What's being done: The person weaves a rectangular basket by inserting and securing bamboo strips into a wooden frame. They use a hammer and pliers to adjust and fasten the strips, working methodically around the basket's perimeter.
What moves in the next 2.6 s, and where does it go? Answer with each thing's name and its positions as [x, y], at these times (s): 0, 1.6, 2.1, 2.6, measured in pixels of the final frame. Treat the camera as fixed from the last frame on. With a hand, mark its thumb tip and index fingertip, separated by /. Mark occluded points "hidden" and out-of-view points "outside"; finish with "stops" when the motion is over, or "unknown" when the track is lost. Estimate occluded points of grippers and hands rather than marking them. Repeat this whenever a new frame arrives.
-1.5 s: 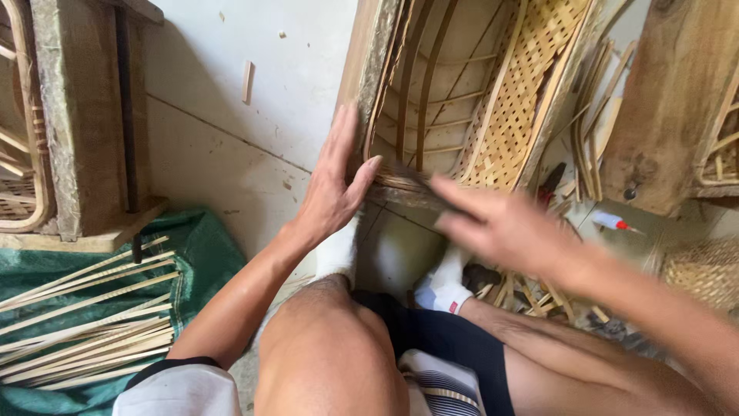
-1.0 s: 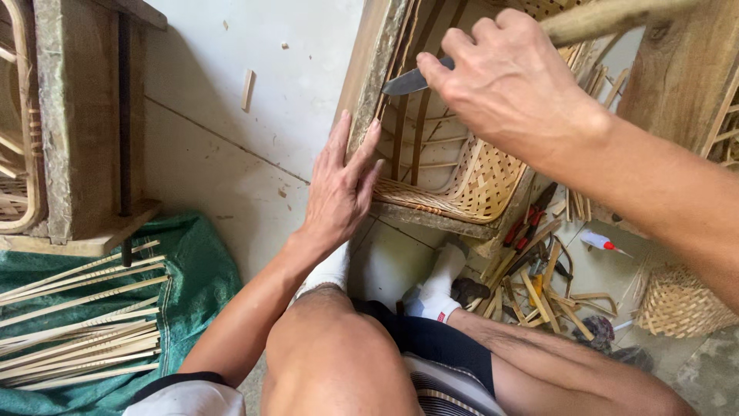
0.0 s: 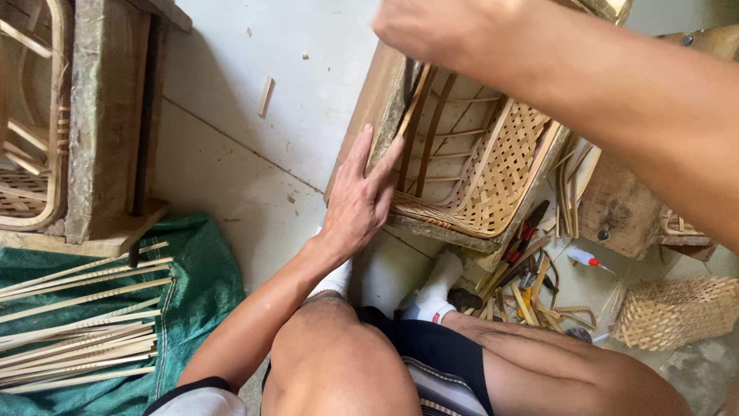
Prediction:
wooden-handled knife: [410, 72] hidden hidden outside
wooden frame with woven basket: [468, 139] [471, 104] [466, 102] [457, 107]
left hand: [387, 187]/[399, 140] [404, 59]/outside [391, 60]/outside [399, 58]/outside

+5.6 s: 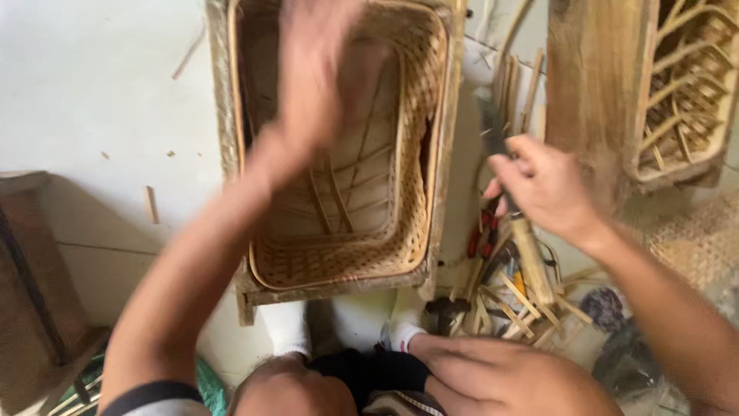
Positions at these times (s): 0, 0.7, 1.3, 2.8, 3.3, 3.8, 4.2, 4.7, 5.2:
wooden-handled knife: [514, 206] [509, 209] [517, 199] [495, 207] hidden hidden hidden [468, 218] [468, 218]
wooden frame with woven basket: [337, 148] [337, 148] [351, 142] [365, 154] [346, 154] stops
long bamboo strip: hidden hidden hidden hidden outside outside [108, 393] [291, 284] outside
right hand: [495, 151]/[494, 153] [471, 167]/[472, 180] [475, 167]/[473, 175] [479, 233]/[499, 195] unknown

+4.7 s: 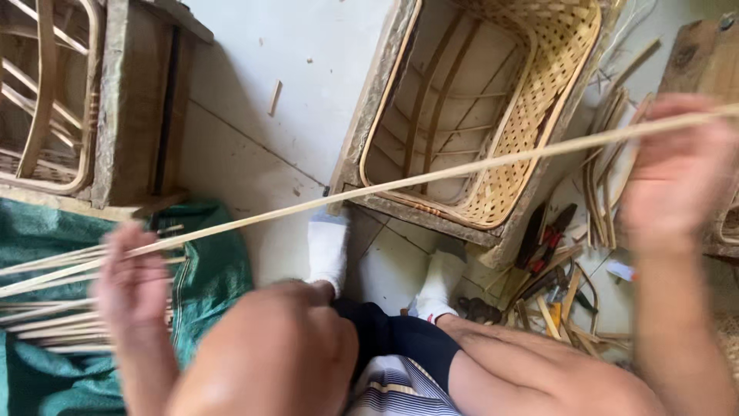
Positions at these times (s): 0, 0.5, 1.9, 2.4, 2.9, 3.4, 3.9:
wooden frame with woven basket: [473, 104] [473, 104] [473, 104] [443, 118] [442, 126] [428, 120] [424, 133]
long bamboo strip: [398, 184] [389, 328] [447, 251] [421, 213] [416, 218] [421, 220] [431, 243]
left hand: [110, 235]/[111, 229] [50, 75]/[8, 34] [394, 44]/outside [391, 40]/outside [406, 46]/outside [357, 200]/[351, 197] [393, 234]/[371, 225]
right hand: [577, 192]/[542, 156] [493, 378]/[484, 357] [578, 168]/[639, 136] [514, 131]/[539, 101] [517, 132]/[553, 97] [514, 130]/[545, 98] [505, 150]/[530, 125]

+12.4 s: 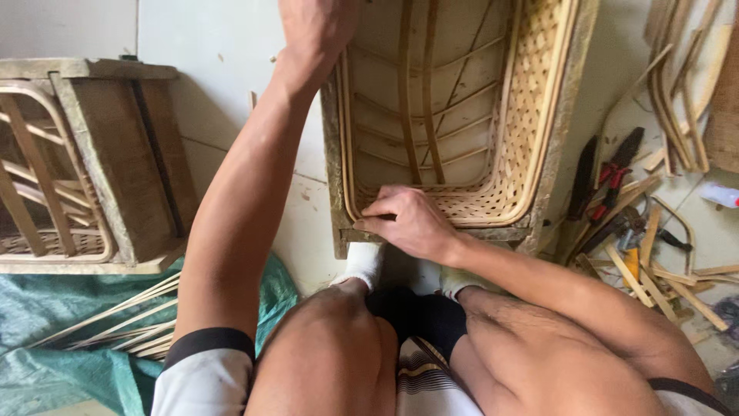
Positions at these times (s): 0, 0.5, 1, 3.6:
wooden frame with woven basket: [450, 98] [439, 99] [428, 100] [404, 79]
long bamboo strip: [439, 220] [427, 221] [416, 223] [397, 231]
right hand: [365, 226]/[368, 213] [425, 169]/[421, 162] [386, 203]/[408, 204] [678, 159]/[662, 169]

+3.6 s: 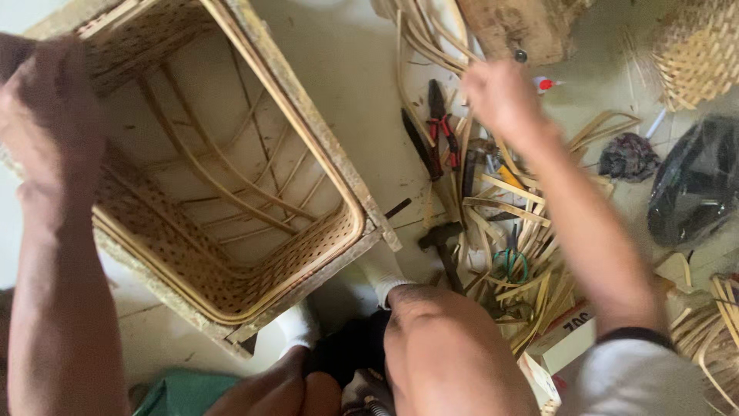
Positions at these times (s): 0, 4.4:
yellow-handled cutters: [502, 171] [176, 101]
left hand: [67, 71]/[77, 66] [95, 59]/[102, 51]
right hand: [469, 81]/[466, 94] [187, 116]/[203, 126]

